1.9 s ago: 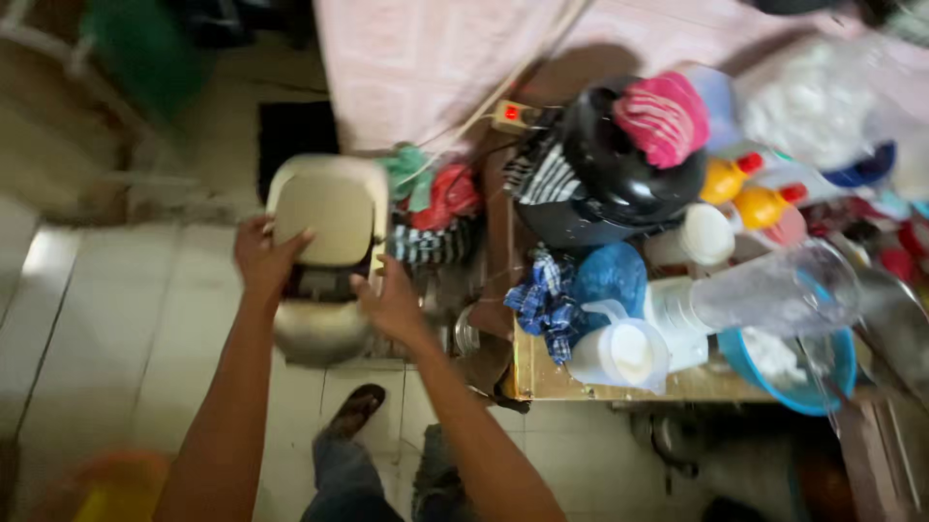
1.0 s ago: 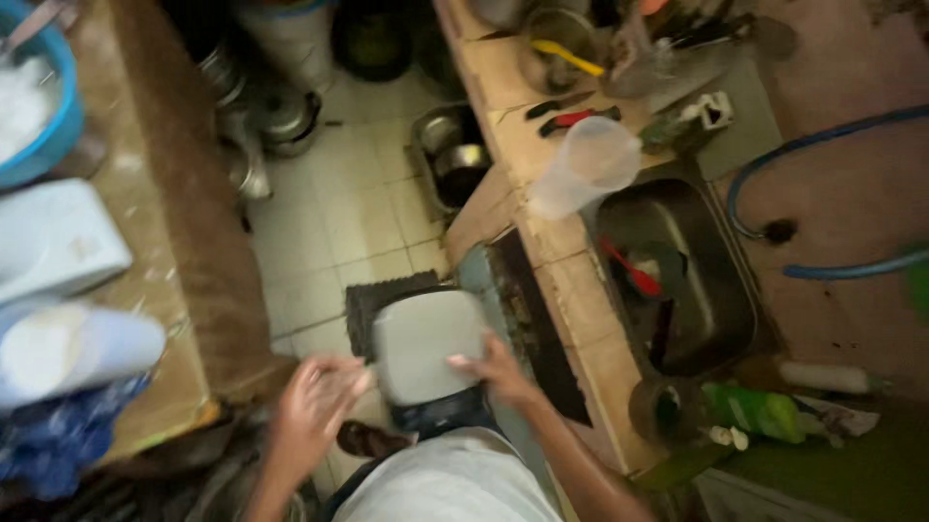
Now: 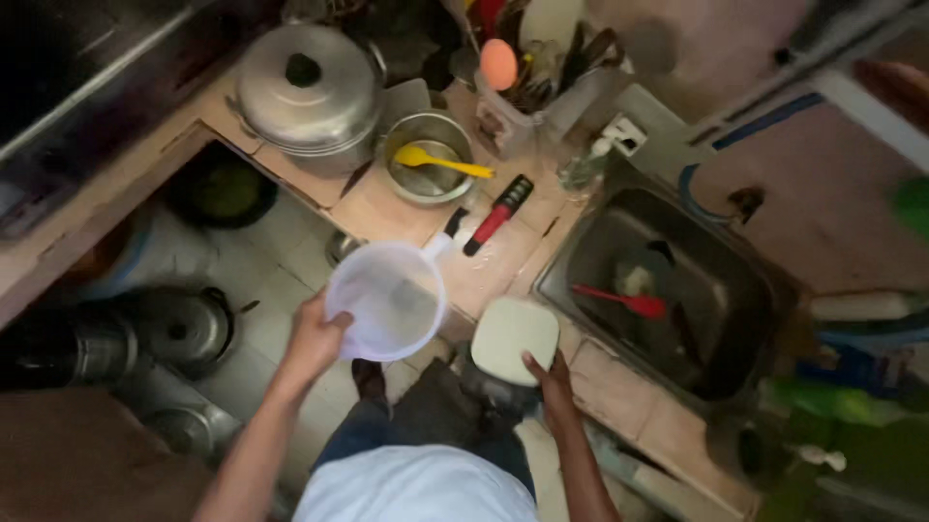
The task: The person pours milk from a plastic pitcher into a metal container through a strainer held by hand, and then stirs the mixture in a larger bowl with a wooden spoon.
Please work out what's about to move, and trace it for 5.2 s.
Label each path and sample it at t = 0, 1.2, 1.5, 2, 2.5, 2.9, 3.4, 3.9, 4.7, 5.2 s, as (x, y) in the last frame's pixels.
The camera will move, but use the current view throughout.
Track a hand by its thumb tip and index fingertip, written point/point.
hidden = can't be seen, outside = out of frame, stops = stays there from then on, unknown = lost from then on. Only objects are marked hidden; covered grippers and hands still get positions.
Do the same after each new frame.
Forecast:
digital kitchen scale: (512, 352) (462, 265) (464, 247) (457, 241) stops
empty clear measuring jug: (386, 300) (351, 256) (363, 243) (370, 273) (429, 253) (475, 218) (476, 207) stops
red and black knife sharpener: (498, 215) (498, 215) (498, 215) (540, 178) (559, 227) (589, 323) (594, 321) (634, 342) (662, 414) (663, 396)
black-handled knife: (462, 216) (462, 216) (462, 216) (498, 205) (532, 221) (547, 313) (568, 308) (611, 326) (616, 379) (603, 345)
left hand: (346, 319)/(355, 298) (312, 263)/(320, 236) (325, 251)/(332, 224) (322, 265)/(332, 232) (384, 245)/(400, 214) (436, 209)/(451, 173) (456, 192)/(455, 164) (415, 194)/(419, 188) (370, 196)/(388, 203) (398, 182)/(402, 199)
right hand: (525, 353)/(536, 333) (484, 262)/(513, 269) (484, 247)/(508, 250) (488, 215)/(505, 218) (532, 245)/(547, 248) (548, 346)/(558, 341) (558, 342)/(565, 345) (592, 356)/(601, 373) (622, 380)/(613, 411) (622, 369)/(623, 389)

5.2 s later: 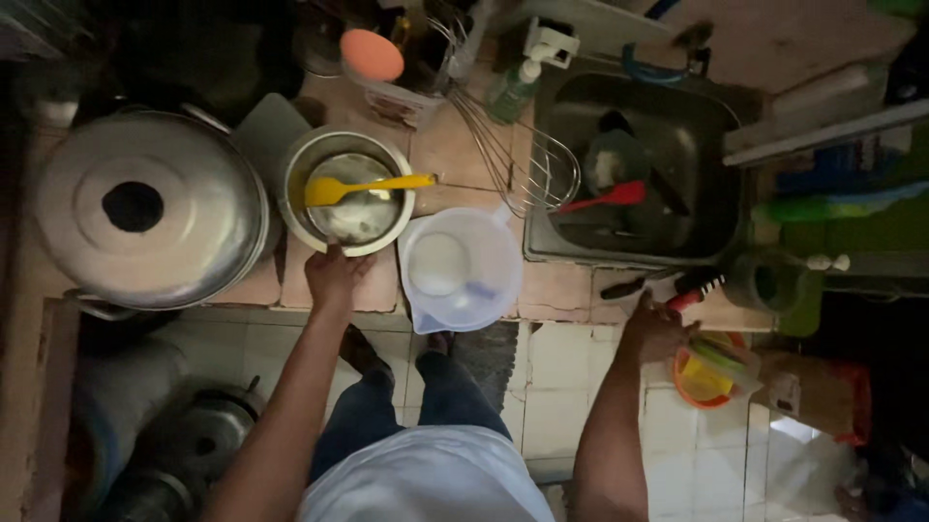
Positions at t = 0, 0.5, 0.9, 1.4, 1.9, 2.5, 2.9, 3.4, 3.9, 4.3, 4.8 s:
red and black knife sharpener: (694, 293) (686, 292) (675, 303) (675, 303) (675, 303) (675, 303) (675, 303) (675, 303) (675, 303) (675, 303) hidden
wire whisk: (528, 162) (528, 162) (528, 162) outside (456, 35) (447, 44) stops
steel pot with yellow spatula: (345, 190) (350, 162) (345, 165) (345, 165) (345, 165) (343, 170) (328, 161) (312, 187) (310, 231) (301, 308) (255, 456)
left hand: (333, 235)/(346, 242) (326, 206)/(346, 213) (395, 298)/(387, 269) (447, 344)/(400, 279) (420, 300)/(399, 250) (343, 209)/(319, 201) (319, 196)/(304, 188) (315, 225)/(286, 203) (309, 266)/(284, 249) (316, 324)/(302, 313) (297, 446)/(284, 433)
right hand: (650, 291)/(658, 309) (646, 301)/(636, 307) (496, 233)/(555, 163) (558, 51)/outside (487, 73)/outside (550, 303)/(546, 281) (538, 309)/(535, 285) (531, 308)/(526, 279) (452, 336)/(491, 253) (436, 325)/(466, 265) (443, 302)/(470, 256)

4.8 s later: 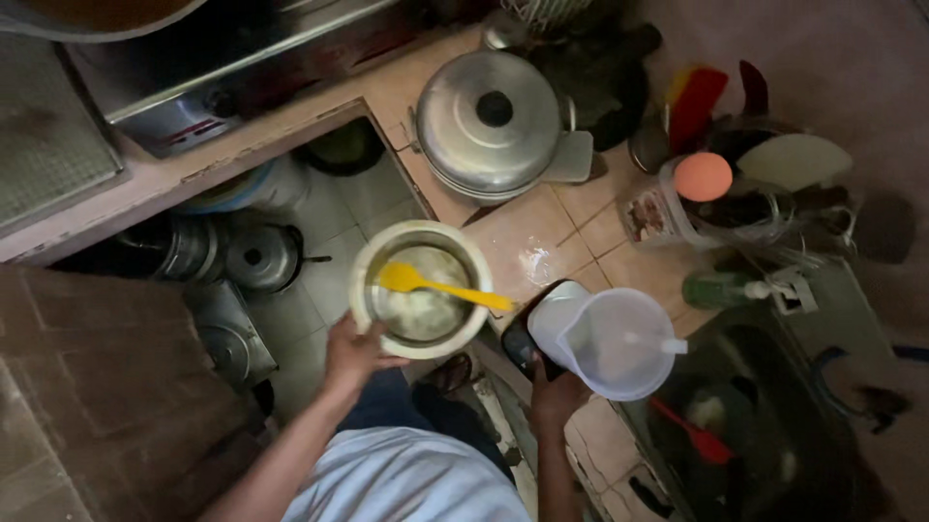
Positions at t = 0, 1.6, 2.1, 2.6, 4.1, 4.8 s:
steel pot with yellow spatula: (421, 289) (177, 302) (233, 283) (334, 138) (405, 81) (405, 81)
left hand: (383, 320)/(381, 304) (187, 342)/(189, 335) (235, 326)/(232, 316) (303, 171)/(305, 163) (368, 153)/(380, 166) (538, 347)/(556, 292)

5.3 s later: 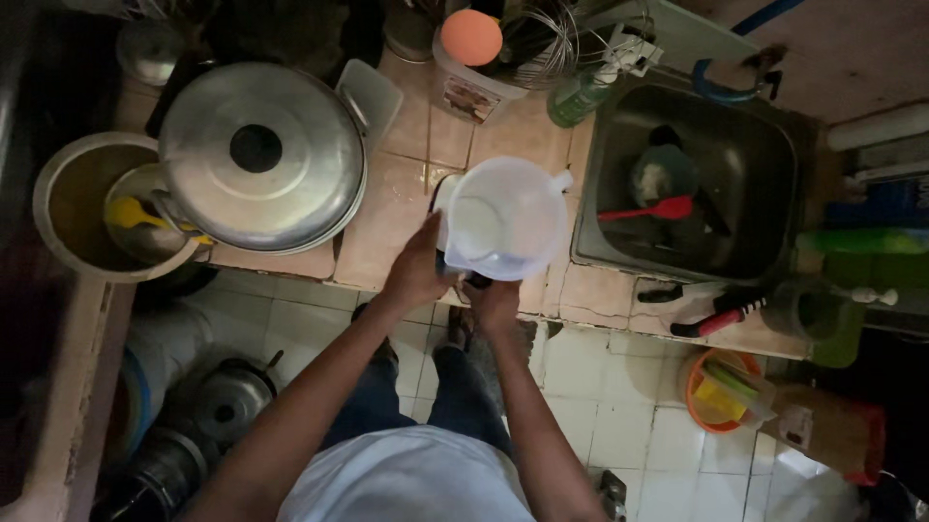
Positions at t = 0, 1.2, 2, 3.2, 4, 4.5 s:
digital kitchen scale: (467, 232) (455, 203) stops
left hand: (465, 272)/(442, 205) (454, 397)/(456, 387) outside outside outside outside
right hand: (463, 284)/(497, 254) (468, 413)/(475, 380) outside outside outside outside

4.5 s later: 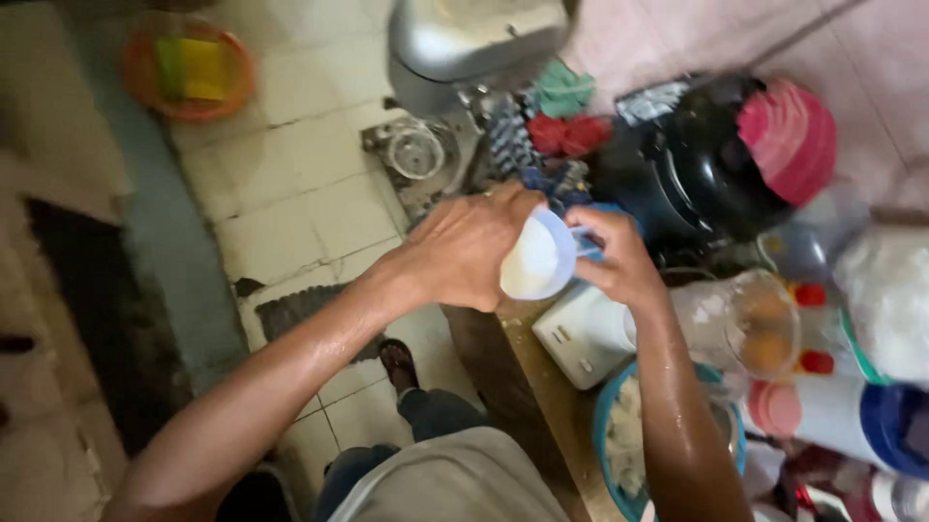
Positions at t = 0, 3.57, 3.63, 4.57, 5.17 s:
plastic pitcher of milk: (533, 254) (93, 421) (99, 411) outside outside
right hand: (560, 262)/(560, 237) (55, 387)/(106, 418) (65, 378)/(111, 403) outside outside

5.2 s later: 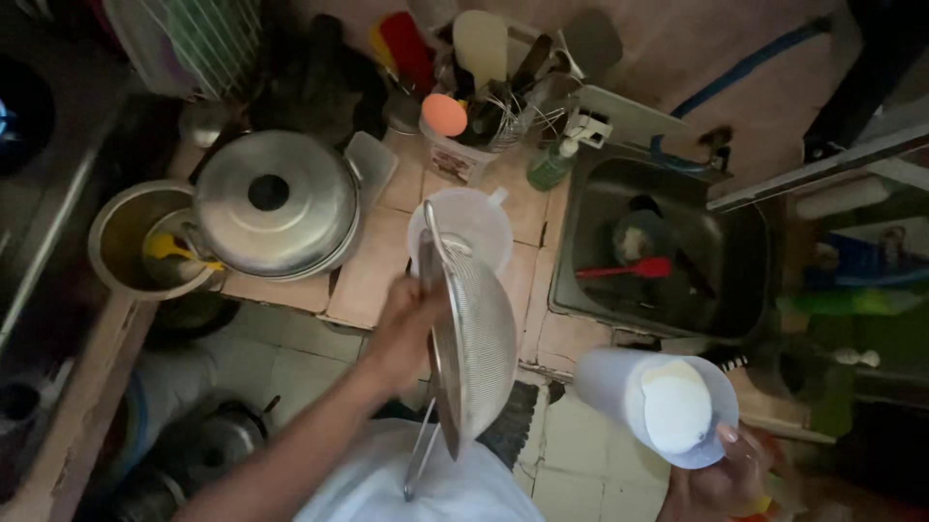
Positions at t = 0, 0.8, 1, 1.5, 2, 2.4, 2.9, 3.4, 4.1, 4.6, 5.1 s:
plastic pitcher of milk: (663, 405) (666, 407) (677, 422) (690, 438) (683, 427) (686, 412) (668, 394) (640, 391) (612, 364) (601, 303) (594, 253)
metal mesh strainer: (467, 341) (461, 412) (464, 377) (459, 365) (472, 360) (476, 408) (440, 403) (334, 265) (381, 217) (484, 232) (473, 221)
left hand: (448, 287)/(431, 296) (397, 385)/(441, 358) (411, 368)/(451, 324) (412, 349)/(449, 316) (418, 361)/(437, 334) (440, 438)/(433, 464) (402, 453)/(393, 484) (319, 363)/(333, 383) (361, 310)/(366, 326) (463, 303)/(471, 314) (460, 292)/(465, 307)
right hand: (721, 459)/(726, 472) (736, 446)/(741, 466) (748, 454)/(753, 485) (758, 474)/(765, 502) (753, 460)/(754, 481) (755, 448)/(739, 419) (745, 433)/(740, 431) (709, 427)/(708, 458) (676, 401)/(672, 414) (657, 327)/(667, 361) (649, 254)/(677, 299)

